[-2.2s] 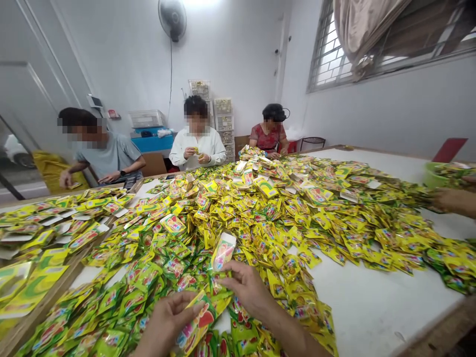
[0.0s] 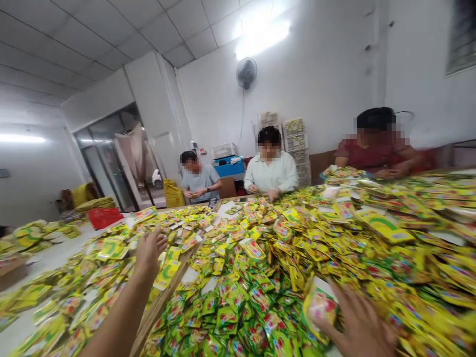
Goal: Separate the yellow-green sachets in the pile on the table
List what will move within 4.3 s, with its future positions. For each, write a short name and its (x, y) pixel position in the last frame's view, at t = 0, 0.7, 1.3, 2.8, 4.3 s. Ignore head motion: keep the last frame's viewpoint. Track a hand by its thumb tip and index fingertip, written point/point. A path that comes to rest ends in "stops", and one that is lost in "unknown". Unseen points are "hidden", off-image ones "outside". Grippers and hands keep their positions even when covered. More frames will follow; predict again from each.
yellow carton with watermelon print: (321, 308) (304, 335) outside outside outside
green sachet: hidden hidden (331, 335) (313, 355) hidden
right hand: (321, 311)/(328, 283) outside/(329, 332) (340, 335)/(331, 326) outside (318, 342)/(319, 352)

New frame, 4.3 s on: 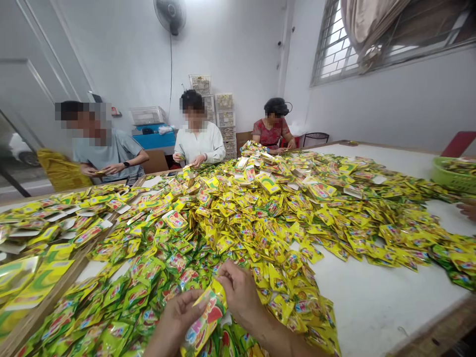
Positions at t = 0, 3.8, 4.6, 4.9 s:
yellow carton with watermelon print: (268, 183) (219, 223) (168, 299) (177, 305)
yellow sachet: hidden (230, 283) (226, 262) (210, 275)
left hand: (210, 300)/(213, 296) (203, 282)/(204, 271) (181, 278)/(184, 268) (184, 280)/(198, 271)
right hand: (221, 275)/(220, 282) (222, 243)/(228, 223) (224, 269)/(230, 255) (202, 280)/(203, 268)

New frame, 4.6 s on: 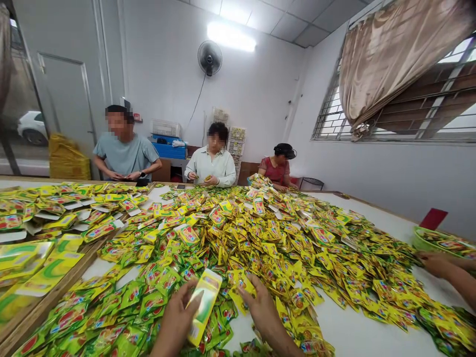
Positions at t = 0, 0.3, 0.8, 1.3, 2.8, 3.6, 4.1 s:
yellow carton with watermelon print: (204, 305) (211, 313) (217, 312) (218, 317) (214, 323) (216, 321) (211, 328)
yellow sachet: (239, 285) (233, 293) (240, 282) (237, 291) hidden hidden hidden
green sachet: hidden hidden hidden hidden (251, 302) (236, 294) (227, 302)
left hand: (204, 291)/(200, 282) (208, 293)/(213, 288) (225, 307)/(227, 312) (221, 306)/(225, 306) (221, 312)/(218, 309) (223, 309)/(221, 305) (223, 308)/(222, 303)
right hand: (238, 291)/(241, 279) (224, 296)/(223, 286) (239, 281)/(238, 274) (236, 287)/(234, 280) (249, 302)/(245, 292) (234, 288)/(241, 299) (229, 292)/(235, 306)

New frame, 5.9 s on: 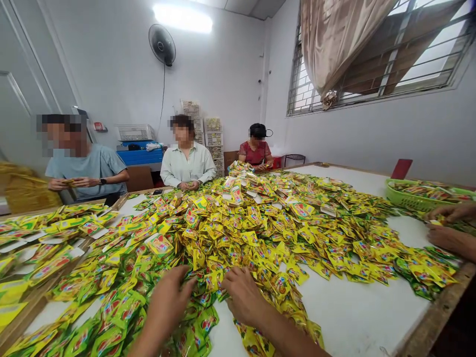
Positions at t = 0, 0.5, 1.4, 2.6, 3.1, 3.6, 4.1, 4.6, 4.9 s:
yellow carton with watermelon print: (301, 209) (301, 209) (301, 209) (301, 209) (294, 209) (265, 241) (207, 308) (202, 318) (204, 320)
small bunch of yellow and green sachets: hidden (223, 276) (210, 304) (262, 240) (243, 267) (212, 311) (226, 281) (220, 285) (220, 295)
left hand: (190, 276)/(188, 270) (216, 281)/(213, 281) (208, 304)/(201, 302) unknown
right hand: (231, 295)/(228, 295) (236, 270)/(232, 274) (217, 296)/(218, 286) (268, 233)/(268, 228) (296, 215)/(297, 214) (204, 314)/(206, 303) (219, 280)/(220, 276) (222, 291)/(221, 279) (224, 297)/(214, 303)

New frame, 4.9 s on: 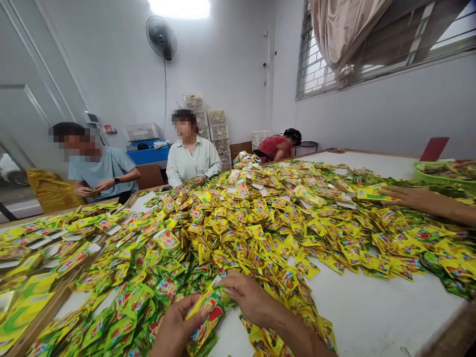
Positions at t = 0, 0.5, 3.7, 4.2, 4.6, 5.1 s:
yellow carton with green arc: hidden hidden hidden hidden (172, 237) outside
left hand: (212, 306)/(215, 302) (210, 308)/(213, 310) (130, 215)/(124, 219) unknown
right hand: (226, 292)/(217, 298) (225, 301)/(226, 276) unknown

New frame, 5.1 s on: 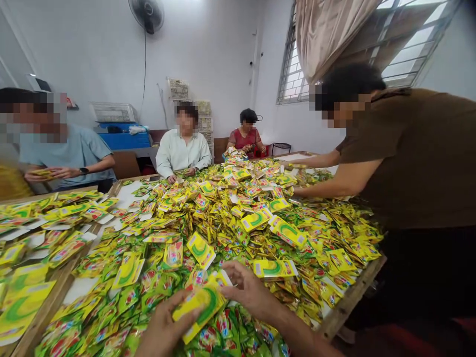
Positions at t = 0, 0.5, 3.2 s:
left hand: (202, 303)/(202, 296) (189, 298)/(187, 294) unknown
right hand: (219, 286)/(219, 273) (236, 285)/(218, 272) (222, 240)/(221, 241)

